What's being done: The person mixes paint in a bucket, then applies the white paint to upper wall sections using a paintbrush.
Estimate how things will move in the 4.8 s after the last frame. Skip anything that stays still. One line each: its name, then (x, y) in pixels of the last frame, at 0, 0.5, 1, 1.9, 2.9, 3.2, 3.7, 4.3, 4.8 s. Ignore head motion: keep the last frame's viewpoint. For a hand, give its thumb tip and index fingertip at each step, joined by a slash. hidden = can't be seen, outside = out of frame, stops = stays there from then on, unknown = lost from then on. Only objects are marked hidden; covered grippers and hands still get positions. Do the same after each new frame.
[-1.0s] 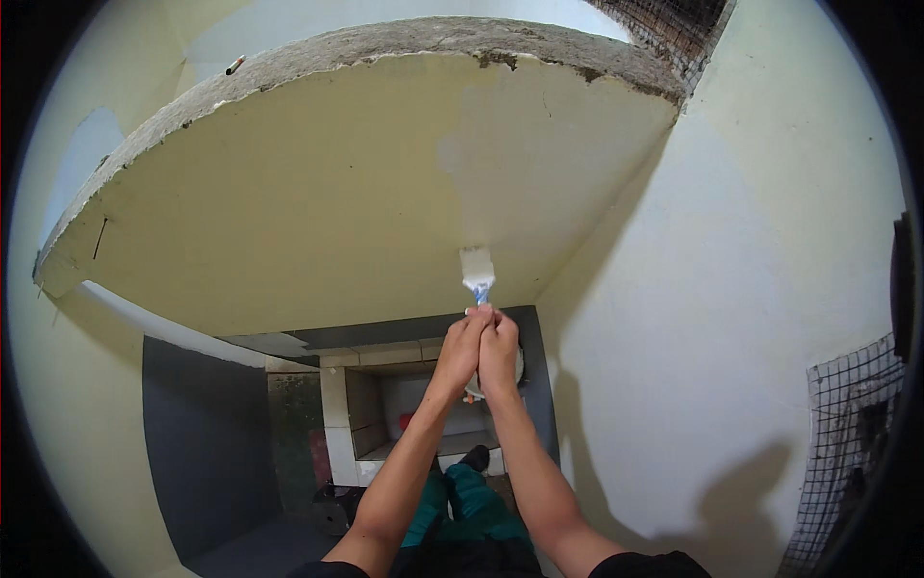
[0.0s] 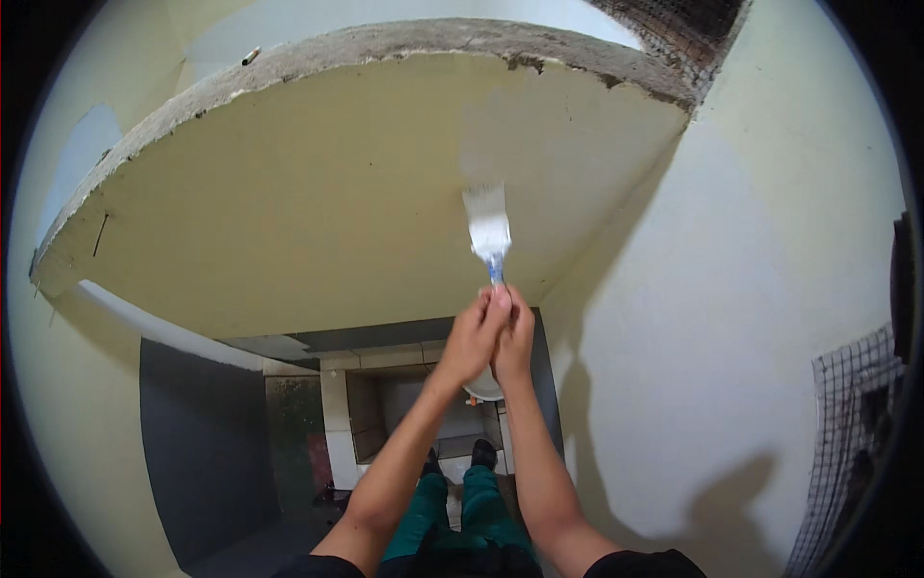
paintbrush with blue handle: (491, 243) (482, 286) (476, 265) (484, 297) (463, 342) (462, 344) (449, 346) (441, 352) (449, 353)
left hand: (503, 297)/(507, 299) (488, 307)/(495, 318) (479, 303)/(486, 298) (482, 318)/(491, 323) (464, 353)/(467, 360) (461, 354)/(464, 361) (448, 355)/(453, 362) (439, 362)/(443, 368) (448, 362)/(452, 369)
right hand: (500, 293)/(488, 295) (489, 307)/(480, 314) (478, 295)/(473, 302) (488, 318)/(482, 324) (498, 310)/(484, 315) (495, 306)/(483, 313) (485, 340)/(473, 345) (466, 354)/(474, 358) (472, 369)/(479, 361)

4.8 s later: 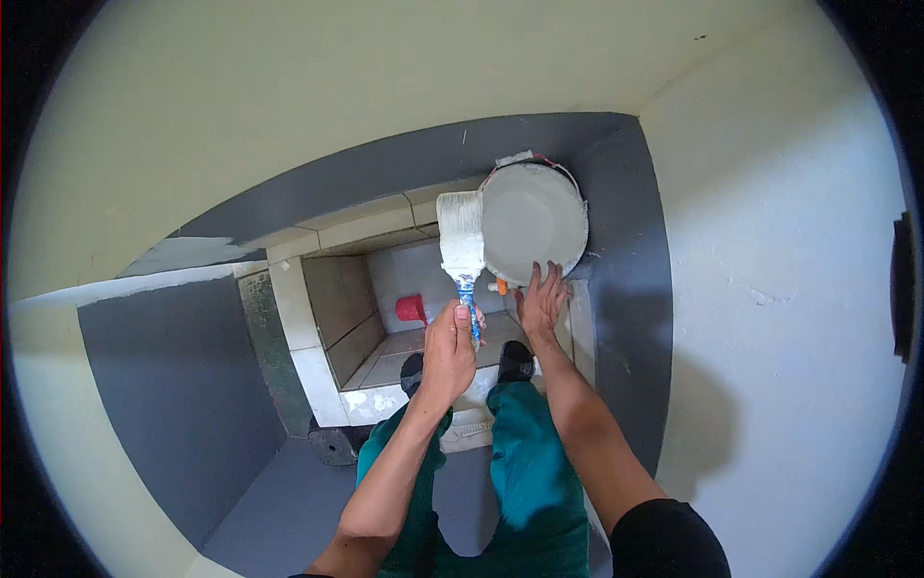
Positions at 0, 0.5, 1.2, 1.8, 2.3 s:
paintbrush with blue handle: (463, 267) (392, 279) (344, 291) (366, 309) (441, 292)
left hand: (463, 306)/(476, 321) (402, 316)/(423, 327) (350, 326)/(374, 334) (372, 342)/(393, 352) (447, 328)/(458, 338)
right hand: (520, 286)/(539, 264) (462, 162)/(431, 190) (433, 141)/(407, 173) (469, 176)/(456, 213) (528, 275)/(546, 252)

